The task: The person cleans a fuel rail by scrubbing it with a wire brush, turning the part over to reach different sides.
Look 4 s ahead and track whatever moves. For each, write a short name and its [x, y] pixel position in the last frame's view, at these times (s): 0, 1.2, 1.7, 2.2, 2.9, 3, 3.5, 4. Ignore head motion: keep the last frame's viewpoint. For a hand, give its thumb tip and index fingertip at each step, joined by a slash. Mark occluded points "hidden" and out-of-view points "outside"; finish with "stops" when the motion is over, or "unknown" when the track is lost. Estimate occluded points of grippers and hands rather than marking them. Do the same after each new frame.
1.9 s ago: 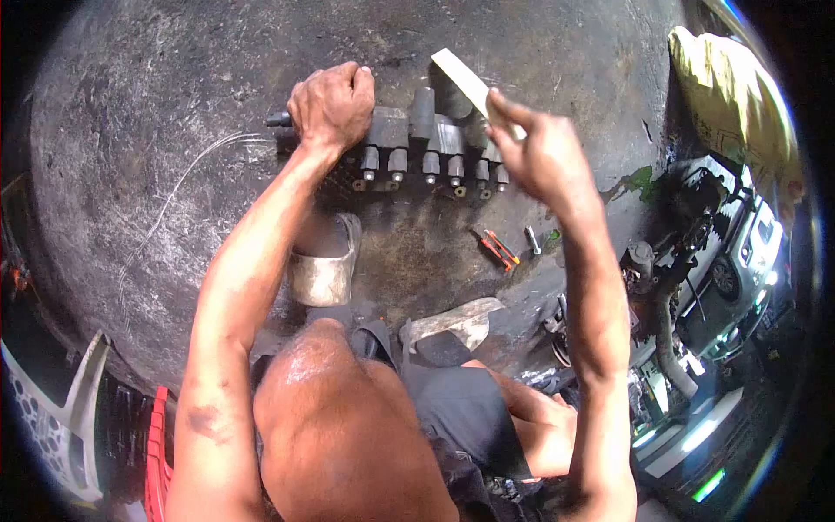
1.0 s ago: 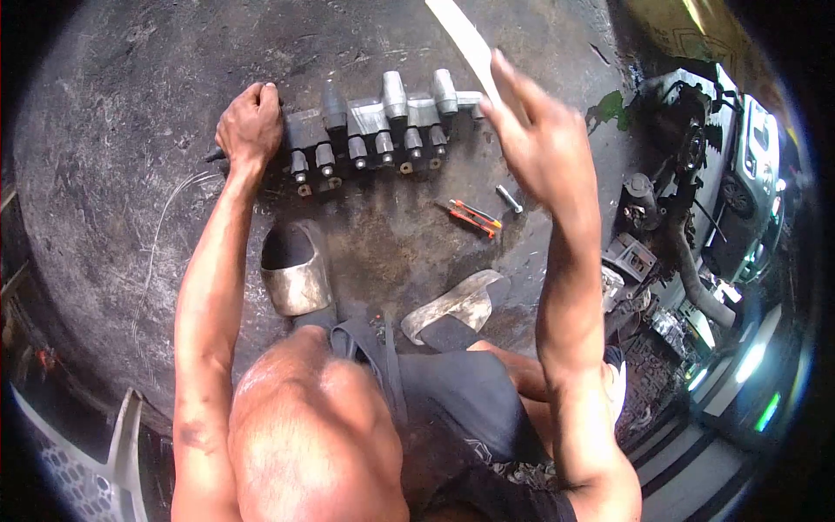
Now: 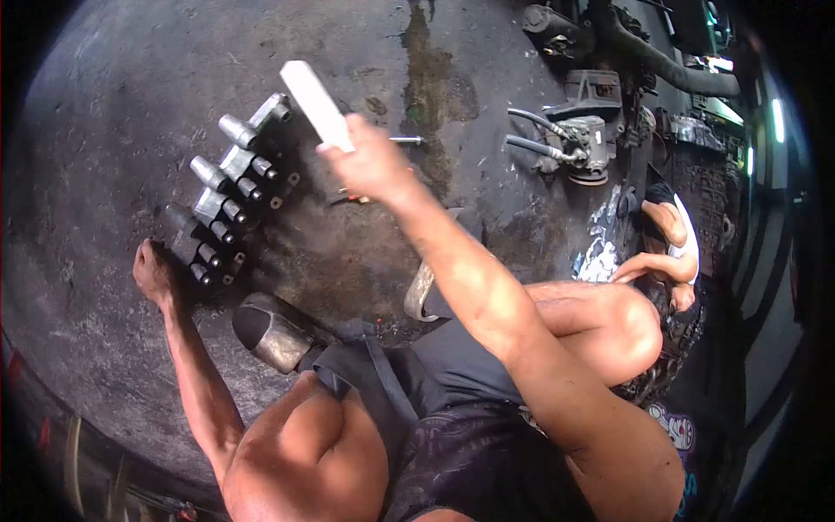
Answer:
metal fuel rail: [211, 206] [201, 177] [191, 191] [186, 196] [182, 241] [173, 236] [177, 233] [193, 196]
wooden-handled wire brush: [326, 117] [236, 106] [224, 84] [233, 49] [252, 90] [267, 112] [277, 121] [303, 37]
left hand: [147, 242]/[161, 248] [179, 214]/[169, 204] [178, 219]/[166, 203] [177, 221]/[164, 207] [187, 233]/[166, 219] [183, 231]/[163, 217] [97, 275]/[59, 264] [189, 218]/[174, 198]
right hand: [322, 144]/[340, 131] [256, 117]/[275, 130] [239, 93]/[258, 111] [247, 64]/[254, 97] [290, 116]/[300, 89] [315, 125]/[317, 100] [310, 145]/[293, 105] [343, 67]/[332, 33]

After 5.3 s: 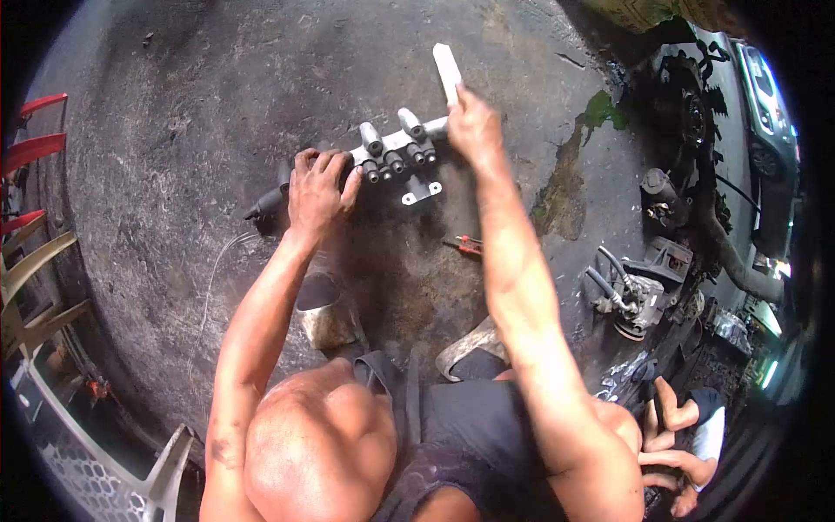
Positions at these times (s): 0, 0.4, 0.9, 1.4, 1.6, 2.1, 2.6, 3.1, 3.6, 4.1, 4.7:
metal fuel rail: [355, 159] [349, 164] [351, 163] [352, 163] [350, 163] [345, 166] [346, 163] [344, 168] [340, 168] [337, 171] [322, 177]
wooden-handled wire brush: [451, 85] [402, 126] [434, 111] [451, 92] [430, 141] [394, 153] [394, 140] [388, 126] [357, 139] [328, 143] [319, 116]
left hand: [356, 172]/[347, 156] [355, 168]/[333, 140] [366, 189]/[332, 147] [341, 168]/[328, 146] [338, 166]/[328, 147] [293, 158]/[290, 151] [291, 156]/[287, 145] [287, 162]/[284, 148] [282, 167]/[277, 155] [280, 168]/[274, 157] [248, 178]/[247, 168]
right hand: [454, 103]/[456, 83] [422, 129]/[420, 118] [462, 132]/[454, 110] [480, 119]/[475, 98] [458, 158]/[455, 137] [420, 189]/[417, 162] [411, 171]/[414, 145] [405, 152]/[407, 130] [386, 162]/[381, 137] [354, 171]/[352, 150] [331, 142]/[333, 106]

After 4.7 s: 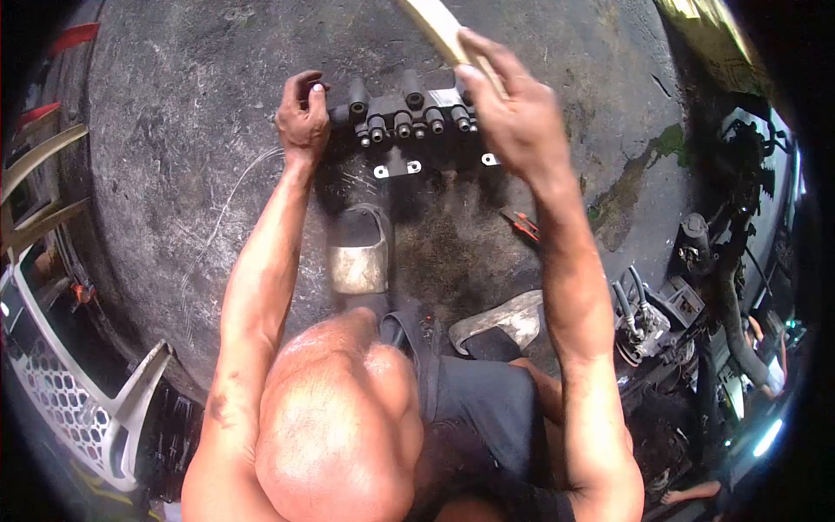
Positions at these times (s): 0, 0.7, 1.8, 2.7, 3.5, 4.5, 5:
metal fuel rail: [406, 107] [431, 105] [428, 105] [431, 102] [464, 102] [468, 105] [470, 105]
wooden-handled wire brush: [453, 39] [555, 121] [525, 53] [563, 62] [590, 62] [611, 85] [600, 96]
left hand: [316, 85]/[315, 74] [375, 87]/[378, 74] [395, 75]/[387, 59] [369, 75]/[336, 90] [411, 81]/[377, 100] [417, 73]/[409, 55] [419, 72]/[407, 56]
right hand: [461, 72]/[469, 35] [578, 165]/[578, 132] [510, 93]/[535, 89] [544, 94]/[562, 95] [572, 77]/[590, 73] [635, 81]/[640, 88] [614, 92]/[620, 97]

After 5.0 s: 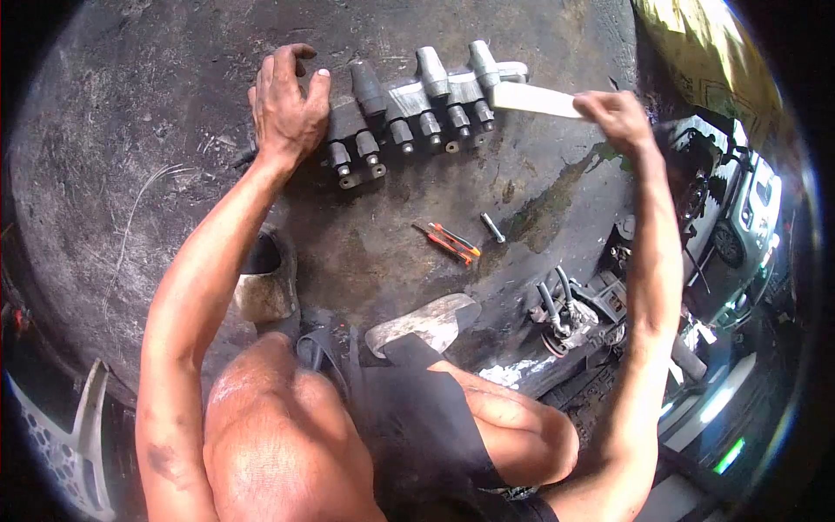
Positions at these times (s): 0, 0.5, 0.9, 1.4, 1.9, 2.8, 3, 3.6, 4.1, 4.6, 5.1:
metal fuel rail: [386, 104] [385, 105] [381, 108] [381, 130] [443, 86] [468, 60] [468, 60] [468, 60] [457, 60] [450, 58] [466, 48]
wooden-handled wire brush: [548, 103] [512, 116] [508, 138] [520, 54] [515, 85] [505, 135] [504, 135] [481, 148] [465, 156] [525, 170] [538, 91]
left hand: [321, 73]/[308, 51] [326, 72]/[312, 55] [274, 126]/[249, 124] [310, 211]/[281, 196] [388, 223]/[364, 213] [290, 243]/[276, 226] [310, 216]/[301, 199] [404, 155]/[400, 123] [442, 146]/[418, 112] [439, 144]/[410, 116] [460, 131]/[434, 127]
right hand: [566, 102]/[571, 106] [541, 107]/[552, 111] [490, 182]/[504, 179] [485, 86]/[485, 95] outside [464, 166]/[494, 160] [459, 170]/[491, 162] [447, 182]/[466, 185] [436, 192]/[456, 187] [490, 184]/[497, 192] [506, 114]/[515, 117]

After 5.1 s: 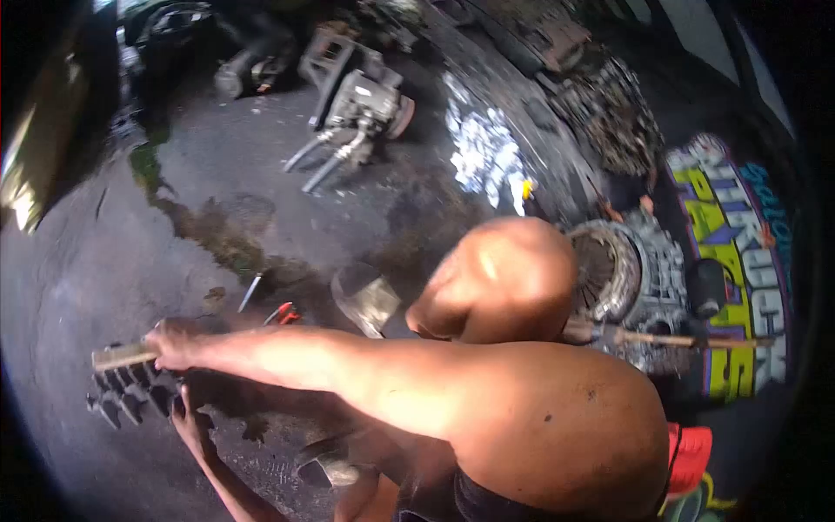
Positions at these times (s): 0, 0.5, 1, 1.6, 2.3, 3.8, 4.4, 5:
metal fuel rail: [141, 378] [137, 385] [147, 377] [144, 376] [146, 376] [144, 366] [154, 367] [158, 361]
wooden-handled wire brush: [130, 355] [171, 377] [190, 381] [194, 380] [175, 362] [139, 383] [110, 384] [109, 402]
left hand: [182, 387]/[191, 392] [175, 385]/[192, 387] [197, 403]/[199, 409] [202, 401]/[190, 403] [169, 407]/[193, 405] [194, 388]/[189, 391] [199, 381]/[210, 389] [203, 378]/[201, 377]
right hand: [155, 369]/[154, 352] [200, 385]/[198, 367] [222, 392]/[219, 373] [229, 387]/[219, 369] [208, 363]/[174, 351] [170, 377]/[147, 384] [140, 375]/[120, 382] [136, 395]/[114, 407]

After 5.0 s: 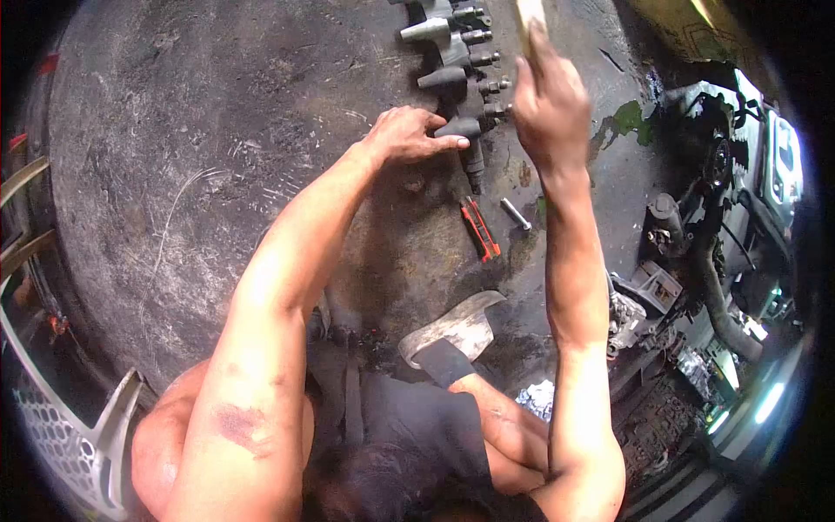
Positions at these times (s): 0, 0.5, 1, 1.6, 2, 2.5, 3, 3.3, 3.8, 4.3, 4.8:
wooden-handled wire brush: [532, 20] [534, 37] [544, 59] [550, 102] [542, 44] [532, 43] [531, 38] [491, 109] [491, 117] [480, 76] [474, 33]
right hand: [519, 65]/[526, 23] [528, 76]/[539, 37] [536, 96]/[553, 61] [544, 154]/[559, 120] [543, 80]/[550, 52] [532, 84]/[542, 50] [538, 81]/[546, 48] [498, 158]/[502, 132] [500, 171]/[501, 143] [485, 128]/[483, 98] [480, 72]/[485, 51]

